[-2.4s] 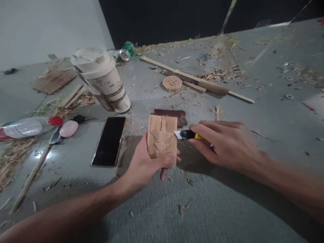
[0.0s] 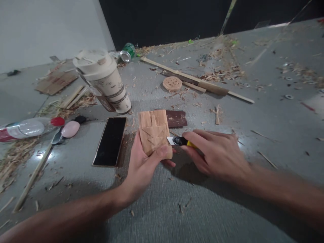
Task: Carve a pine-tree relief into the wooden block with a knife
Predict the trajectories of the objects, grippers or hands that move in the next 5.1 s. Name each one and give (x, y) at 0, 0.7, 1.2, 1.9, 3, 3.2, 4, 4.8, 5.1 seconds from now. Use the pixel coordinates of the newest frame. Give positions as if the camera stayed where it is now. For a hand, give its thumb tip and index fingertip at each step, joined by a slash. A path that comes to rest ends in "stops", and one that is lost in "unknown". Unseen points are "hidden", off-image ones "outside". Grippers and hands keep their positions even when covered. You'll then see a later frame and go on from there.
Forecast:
carved light wooden block: (154, 134) (156, 135) (157, 136) (155, 136) (158, 135) (158, 136) (160, 139) stops
yellow and black utility knife: (187, 142) (191, 142) (188, 143) (191, 143) (192, 141) stops
left hand: (171, 143)/(157, 130) (173, 145)/(158, 133) (173, 144)/(159, 135) (170, 145)/(158, 134) (172, 145)/(159, 134) (173, 146)/(159, 134) (176, 147)/(162, 138) (175, 150)/(161, 138) (176, 151)/(163, 140)
right hand: (183, 144)/(188, 146) (187, 144)/(189, 143) (185, 144)/(190, 144) (187, 146)/(189, 145) (189, 143)/(191, 141) (188, 143)/(191, 143) (188, 141)/(194, 141) (190, 145)/(191, 143) (191, 143)/(193, 141)

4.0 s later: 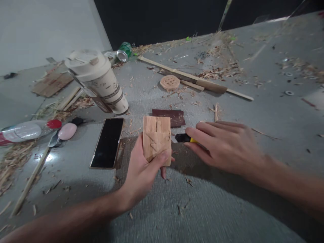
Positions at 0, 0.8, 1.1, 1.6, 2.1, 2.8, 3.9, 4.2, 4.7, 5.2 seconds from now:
carved light wooden block: (157, 140) (156, 141) (158, 142) (157, 143) (158, 142) (169, 143) (173, 146) stops
yellow and black utility knife: (191, 139) (192, 142) (191, 141) (193, 139) (194, 139) (199, 145) (209, 156) (221, 159) (219, 149) (213, 150)
left hand: (173, 148)/(159, 138) (172, 150)/(159, 138) (173, 151)/(160, 141) (173, 152)/(159, 141) (172, 152)/(158, 139) (180, 160)/(168, 148) (186, 163)/(170, 149) (185, 163)/(174, 146) (182, 158)/(171, 142) (184, 163)/(174, 141)
right hand: (186, 141)/(192, 141) (188, 145)/(189, 143) (188, 143)/(191, 141) (188, 140)/(195, 140) (190, 141)/(193, 139) (190, 142)/(188, 145) (192, 147)/(196, 156) (197, 148)/(202, 159) (197, 142)/(202, 146) (195, 142)/(196, 149)

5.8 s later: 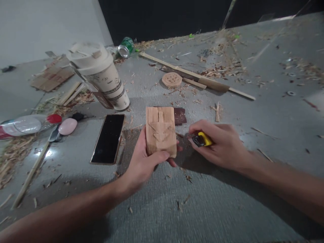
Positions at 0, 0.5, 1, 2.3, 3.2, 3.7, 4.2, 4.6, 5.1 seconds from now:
yellow and black utility knife: (204, 139) (195, 141) (187, 147) stops
left hand: (173, 152)/(160, 128) (177, 154)/(162, 130) (179, 154)/(160, 129) (179, 149)/(161, 132) (178, 148)/(160, 133) (180, 151)/(162, 131) (177, 148)/(161, 134) (179, 151)/(162, 134) (179, 151)/(162, 135)
right hand: (192, 139)/(191, 137) (187, 146)/(188, 142) (185, 149)/(184, 146) (182, 149)/(185, 149) (182, 149)/(186, 150) (182, 151)/(184, 150) (181, 150)/(185, 150) stops

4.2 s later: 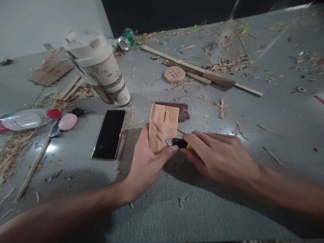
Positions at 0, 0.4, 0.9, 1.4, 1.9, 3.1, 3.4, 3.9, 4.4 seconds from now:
carved light wooden block: (163, 128) (164, 128) (163, 129) (164, 128) (163, 128) (161, 128) (160, 127) (159, 127) (157, 126)
left hand: (180, 145)/(163, 130) (182, 148)/(164, 131) (181, 148)/(164, 131) (180, 145)/(165, 131) (182, 147)/(164, 129) (178, 143)/(162, 129) (179, 146)/(160, 126) (178, 144)/(161, 126) (178, 146)/(157, 126)

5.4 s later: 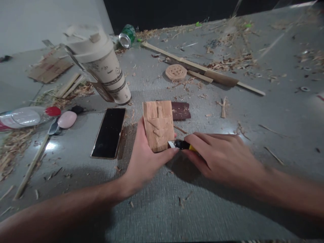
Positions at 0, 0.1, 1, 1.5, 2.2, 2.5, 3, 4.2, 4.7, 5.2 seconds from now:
left hand: (181, 147)/(158, 123) (181, 146)/(158, 122) (182, 149)/(157, 124) (180, 145)/(158, 124) (181, 147)/(158, 123) (179, 146)/(157, 123) (176, 143)/(155, 128) (179, 145)/(156, 125) (176, 144)/(156, 124) (179, 147)/(158, 122)

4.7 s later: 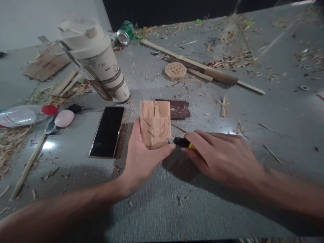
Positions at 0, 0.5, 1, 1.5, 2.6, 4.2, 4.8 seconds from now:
carved light wooden block: (155, 125) (155, 123) (159, 124) (162, 124) (163, 125) hidden (160, 124)
yellow and black utility knife: (189, 144) (191, 142) (188, 148) (188, 149) (188, 149) (189, 144) (194, 137)
left hand: (175, 143)/(155, 123) (179, 146)/(157, 121) (183, 153)/(159, 124) (184, 151)/(159, 117) (183, 152)/(160, 115) unknown

